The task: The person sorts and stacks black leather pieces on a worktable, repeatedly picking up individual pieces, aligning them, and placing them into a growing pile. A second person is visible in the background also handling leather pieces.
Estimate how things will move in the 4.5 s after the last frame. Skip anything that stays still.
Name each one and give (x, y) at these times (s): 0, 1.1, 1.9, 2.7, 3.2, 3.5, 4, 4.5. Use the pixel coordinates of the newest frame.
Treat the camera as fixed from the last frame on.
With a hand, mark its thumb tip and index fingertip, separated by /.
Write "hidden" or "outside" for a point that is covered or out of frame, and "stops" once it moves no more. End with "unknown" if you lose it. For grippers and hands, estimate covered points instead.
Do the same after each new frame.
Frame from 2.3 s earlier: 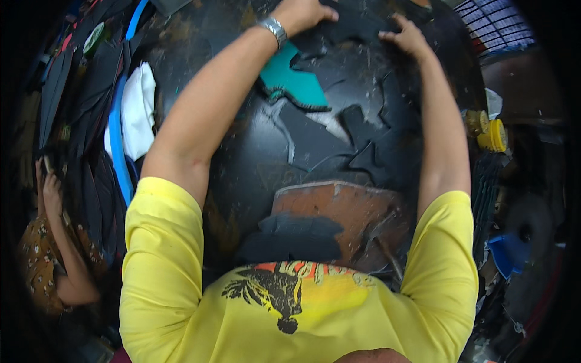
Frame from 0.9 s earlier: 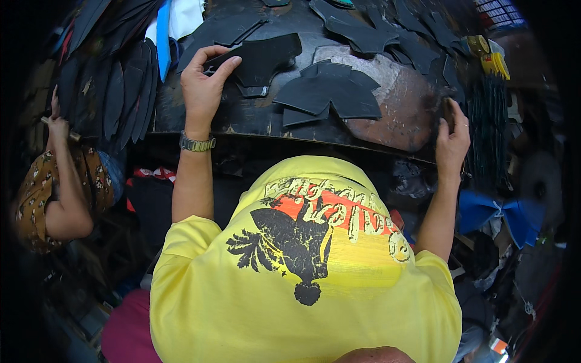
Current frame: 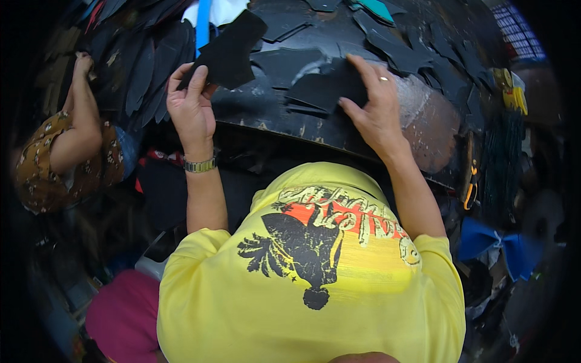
curved black leather piece: (229, 53) (391, 105) (390, 102) (389, 101) (389, 101) (390, 102) stops
wing-shaped black leather piece: (329, 91) (423, 154) (418, 151) (416, 149) (416, 149) (414, 150) (416, 152) (411, 151)
left hand: (199, 71)/(189, 63) (402, 148)/(409, 132) (401, 139)/(402, 126) (401, 140)/(402, 126) (398, 144)/(406, 128) (398, 145)/(407, 127) (388, 158)/(402, 151) (393, 140)/(397, 133)
right hand: (347, 100)/(351, 55) (431, 140)/(432, 133) (426, 138)/(429, 135) (423, 139)/(427, 134) (422, 140)/(426, 128) (419, 141)/(423, 130) stops

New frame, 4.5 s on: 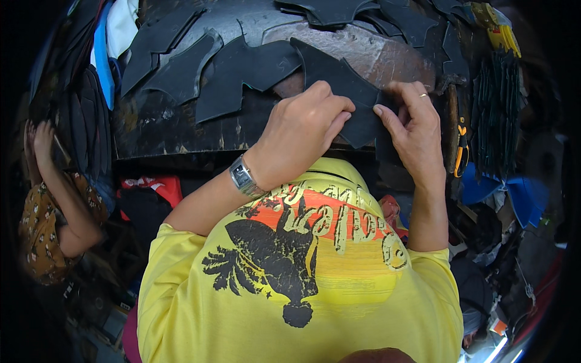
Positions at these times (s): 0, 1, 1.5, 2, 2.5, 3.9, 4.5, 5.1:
curved black leather piece: (331, 75) (332, 76) (331, 76) (312, 48) hidden (263, 168) (243, 158) (243, 151)
wing-shaped black leather piece: (370, 129) (362, 115) (354, 122) (373, 122) (367, 145) (323, 139) (302, 122) (299, 112)
left hand: (345, 117)/(348, 108) (308, 101)/(321, 81) (313, 145)/(330, 108) (366, 116)/(374, 78) (355, 150)/(360, 133) (291, 129)/(290, 120) (271, 106)/(278, 101) (269, 98)/(276, 88)
right hand: (381, 110)/(388, 93) (360, 130)/(352, 106) (348, 148)/(352, 108) (393, 99)/(413, 55) (443, 51)/(451, 22) (313, 38)/(308, 6) (325, 11)/outside (320, 12)/outside

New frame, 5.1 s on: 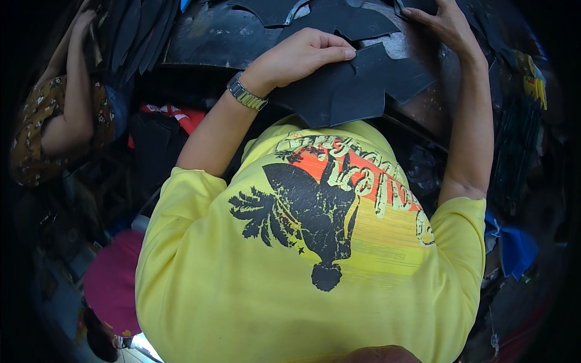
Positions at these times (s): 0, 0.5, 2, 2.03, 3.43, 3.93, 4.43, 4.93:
curved black leather piece: (305, 96) (303, 99) (349, 99) (350, 95) (326, 50) (322, 52) (355, 97) (356, 108)
wing-shaped black leather piece: (370, 80) (373, 88) (409, 89) (410, 85) (416, 93) (415, 96) (420, 102) (422, 101)
pointed black leather piece: (418, 9) (450, 36) (447, 77) (448, 74) (455, 81) (452, 79) (467, 80) (463, 63)
left hand: (352, 56)/(354, 54) (356, 70)/(356, 66) (403, 74)/(411, 63) (403, 72)/(412, 60) (390, 86)/(422, 77) (393, 87)/(423, 78) (445, 93)/(480, 61) (446, 89)/(456, 60)
right hand: (409, 11)/outside (470, 36)/(475, 16) (440, 98)/(453, 106) (440, 97)/(452, 105) (436, 111)/(447, 115) (438, 97)/(446, 104) (450, 105)/(457, 106) (457, 109)/(484, 99)

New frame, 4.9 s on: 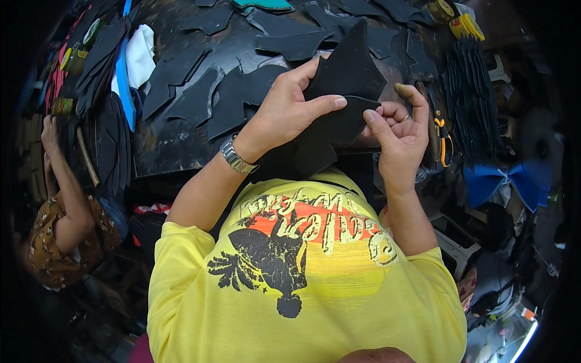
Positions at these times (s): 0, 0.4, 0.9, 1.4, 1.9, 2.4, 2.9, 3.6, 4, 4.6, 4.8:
curved black leather piece: (277, 165) (284, 169) (281, 157) (279, 147) (276, 138) (274, 135) (288, 127) hidden hidden (286, 134) (278, 138)
wing-shaped black leather piece: (331, 127) (339, 134) (332, 114) (328, 118) (309, 124) (306, 123) (307, 120) (306, 108) (303, 111) (312, 123) (305, 130)
pointed black leather piece: (350, 69) (365, 71) (360, 82) (353, 85) (331, 96) (332, 90) (348, 80) (350, 84) (348, 83) (335, 98) (346, 88)
claw hammer with wooden handle: (424, 94) (424, 94) (425, 94) (428, 92) (394, 83) (384, 62) (352, 95) (348, 116) (356, 137) (353, 80) (353, 94)
left hand: (345, 104)/(345, 69) (343, 115)/(337, 59) (317, 162)/(327, 131) (310, 167)/(322, 134) (278, 163)/(281, 143) (278, 157)/(280, 142) (288, 140)/(291, 129) (293, 133)/(296, 121) (291, 133)/(294, 122) (283, 145)/(283, 137) (275, 150)/(274, 142)
right hand: (367, 114)/(392, 84) (379, 104)/(378, 88) (426, 109)/(433, 84) (401, 115)/(404, 99) (384, 116)/(386, 98) (377, 91)/(378, 75) (363, 115)/(363, 97) (350, 140)/(351, 111) (356, 159)/(356, 127) (364, 110)/(361, 91) (362, 112)/(362, 93)

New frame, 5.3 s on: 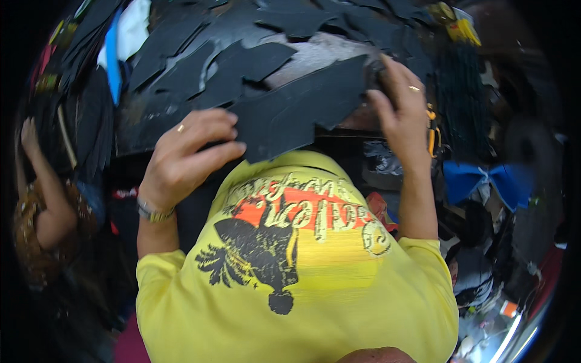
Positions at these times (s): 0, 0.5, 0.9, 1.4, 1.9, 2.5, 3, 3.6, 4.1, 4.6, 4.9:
curved black leather piece: (245, 125) (301, 105) (439, 122) (425, 115) (434, 129) stops
wing-shaped black leather piece: (292, 113) (260, 112) (434, 80) (416, 81) stops
pointed black leather piece: (338, 86) (178, 106) (426, 38) (412, 49) stops
curved black leather piece: (184, 75) (184, 75) (184, 75) (184, 75) (190, 73) (223, 62) (293, 77) (288, 68) stops
wing-shaped black leather piece: (241, 66) (241, 66) (241, 66) (241, 66) (242, 70) (335, 87) (393, 65) (339, 102) (336, 102) (333, 103) (331, 100)
claw hammer with wooden handle: (381, 80) (403, 68) stops
left hand: (226, 159)/(234, 145) (194, 139)/(198, 140) (220, 111)/(226, 103) (195, 93)/(190, 81) (180, 96)/(162, 75) (198, 76)/(199, 67) (277, 61)/(274, 42) (305, 101)/(308, 85) (308, 96)/(305, 81) stops
right hand: (373, 94)/(381, 61) (301, 83)/(296, 70) (456, 79)/(454, 74) (439, 90)/(445, 78) (258, 70)/(245, 35) (348, 83)/(345, 70) (409, 66)/(407, 58) (344, 81)/(348, 78) (342, 77)/(345, 76) stops

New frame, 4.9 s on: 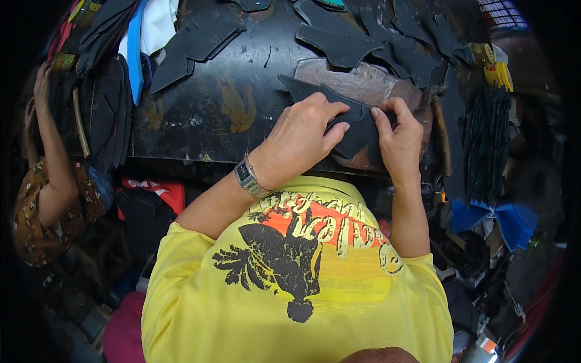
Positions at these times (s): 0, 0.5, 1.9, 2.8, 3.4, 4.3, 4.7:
curved black leather piece: (322, 93) (323, 93) (331, 106) (330, 98) stops
wing-shaped black leather piece: (362, 133) (358, 132) (369, 125) (353, 127) (345, 131) (340, 130) (349, 133)
left hand: (343, 128)/(341, 111) (341, 125)/(341, 108) (315, 118)/(325, 88) (315, 119)/(326, 107) (317, 124)/(322, 113) (314, 122)/(320, 104) (313, 132)/(329, 117)
right hand: (376, 111)/(382, 110) (368, 132)/(371, 113) (369, 141)/(365, 115) (377, 145)/(354, 118) (337, 145)/(345, 113) (339, 152)/(337, 123) (337, 162)/(349, 119)

